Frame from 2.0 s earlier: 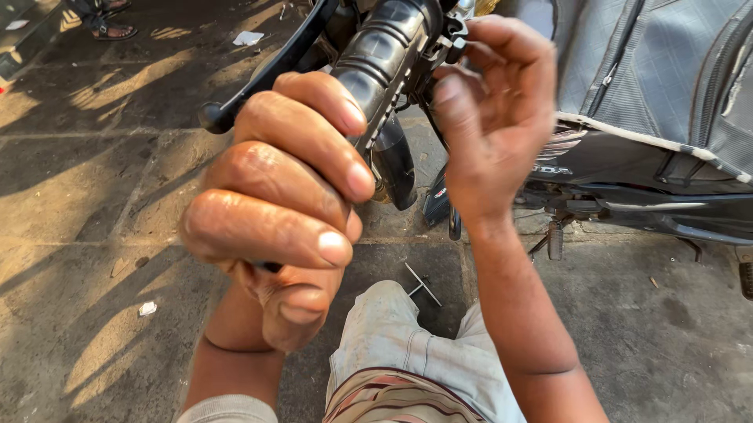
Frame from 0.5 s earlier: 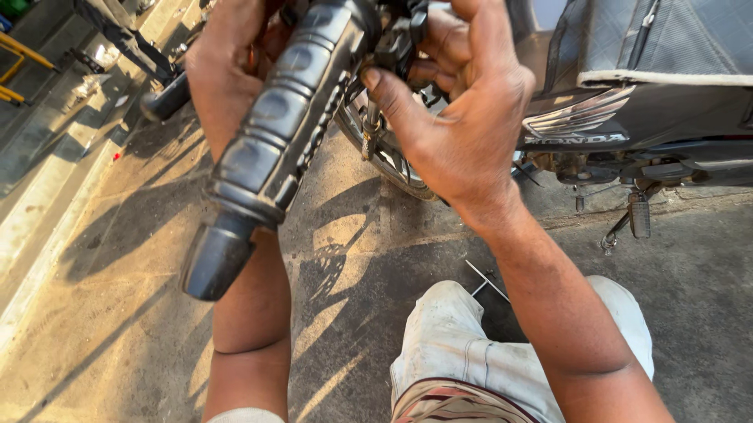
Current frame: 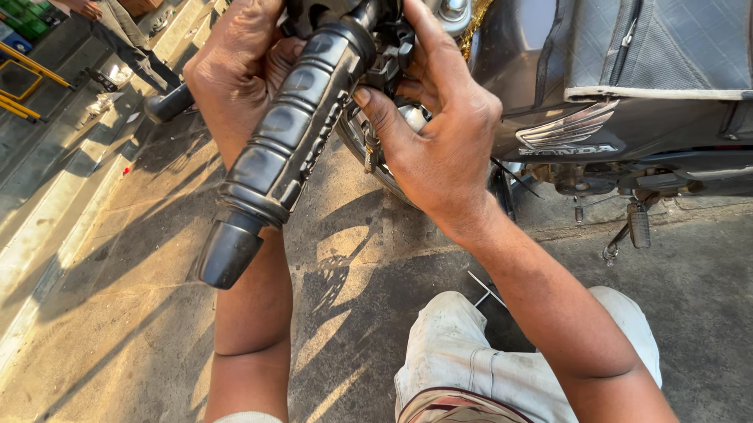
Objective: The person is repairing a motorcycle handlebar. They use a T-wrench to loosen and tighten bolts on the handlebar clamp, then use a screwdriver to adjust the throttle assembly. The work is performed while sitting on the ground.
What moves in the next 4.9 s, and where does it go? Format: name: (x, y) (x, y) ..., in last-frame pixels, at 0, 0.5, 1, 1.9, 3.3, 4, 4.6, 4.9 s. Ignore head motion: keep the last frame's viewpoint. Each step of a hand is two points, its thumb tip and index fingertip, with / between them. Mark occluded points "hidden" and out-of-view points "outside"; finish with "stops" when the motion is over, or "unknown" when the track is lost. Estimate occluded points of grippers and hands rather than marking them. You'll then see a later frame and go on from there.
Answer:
black handlebar switch housing: (382, 29) (386, 28) (381, 26) outside outside (314, 12) (330, 17) (353, 32)
left hand: (303, 25)/outside (302, 16)/outside (328, 48)/outside outside (255, 23)/outside (264, 52)/(296, 14) (247, 50)/(288, 14) (318, 79)/(296, 44)
right hand: (360, 96)/(410, 17) (371, 97)/(426, 14) (371, 103)/(423, 11) outside outside (267, 2)/outside (357, 76)/(372, 16) (360, 103)/(374, 64)

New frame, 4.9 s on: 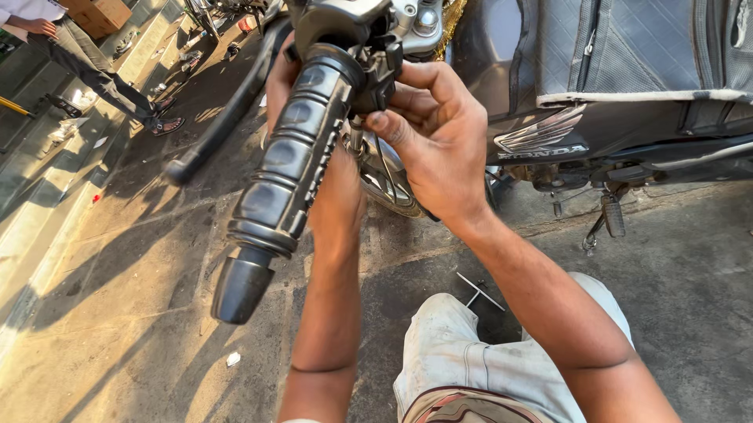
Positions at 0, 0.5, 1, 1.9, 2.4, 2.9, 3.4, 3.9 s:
black handlebar switch housing: (359, 41) (377, 50) (396, 54) (397, 79) (362, 85) (351, 92) (338, 95) (348, 109)
left hand: (327, 92)/(299, 57) (243, 55)/(259, 35) (372, 36)/(358, 21) (386, 147)/(370, 11) (356, 137)/(294, 24) (355, 129)/(306, 28) (352, 131)/(293, 51) (367, 135)/(312, 51)
right hand: (370, 115)/(380, 73) (381, 113)/(397, 64) (395, 115)/(404, 69) (394, 116)/(398, 83) (381, 100)/(379, 83) unknown

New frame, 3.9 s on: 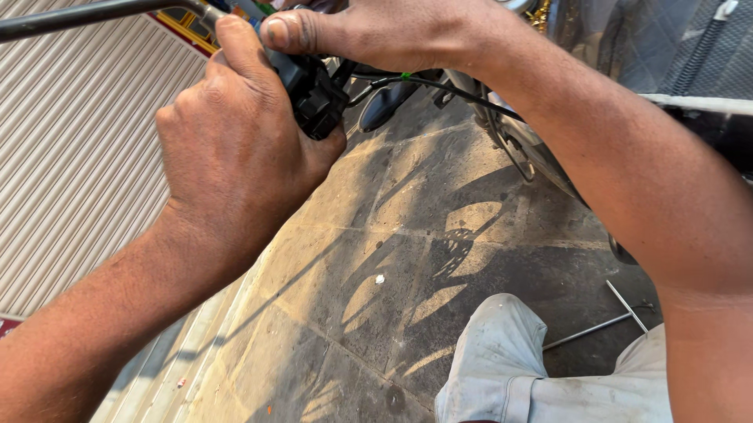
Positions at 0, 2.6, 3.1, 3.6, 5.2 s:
black handlebar switch housing: (306, 85) (327, 78) (292, 78) (293, 54) (261, 85)
left hand: (338, 111)/(232, 31) (353, 121)/(285, 47) (343, 143)/(284, 100) (356, 179)/(262, 170) (324, 127)/(203, 79)
right hand: (272, 46)/(315, 42) (368, 136)/(318, 31) (358, 116)/(304, 26) (356, 84)/(312, 0) (359, 94)/(309, 21)

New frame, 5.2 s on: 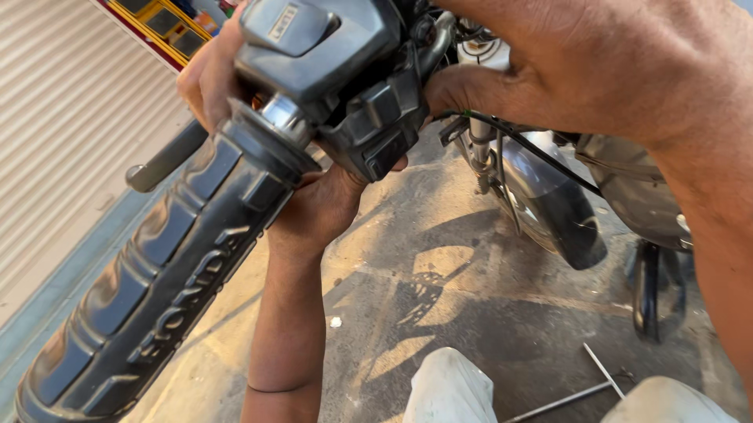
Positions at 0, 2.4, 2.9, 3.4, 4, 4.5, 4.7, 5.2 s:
black handlebar switch housing: (341, 82) hidden hidden hidden (321, 22) (285, 34) (264, 27) (280, 15)
long dark screw: hidden hidden (609, 288) (577, 259) (419, 113) (396, 99) (379, 94) (388, 73)
right hand: (455, 111)/(421, 10) (574, 281)/(560, 261) (607, 297)/(605, 286) (586, 338)/(580, 333) (448, 148)/(454, 124) (406, 134)/(413, 105) (386, 141)/(400, 105) (400, 98)/(415, 68)

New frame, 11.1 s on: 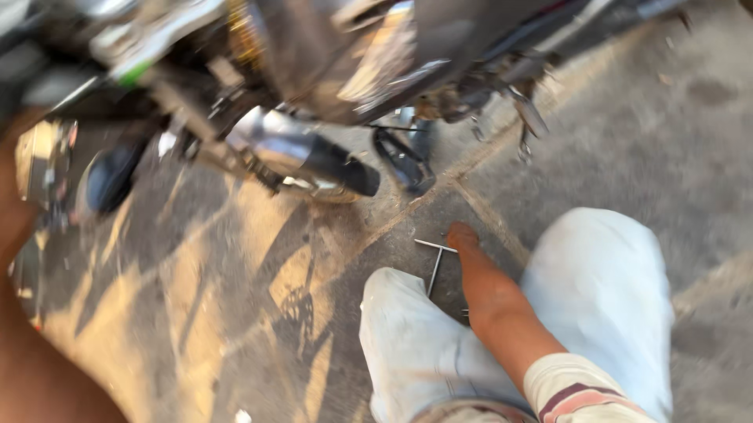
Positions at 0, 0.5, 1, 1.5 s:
right hand: (447, 233)/(448, 233) (448, 211)/(444, 210) (568, 190)/(570, 184) (548, 129)/(561, 122)

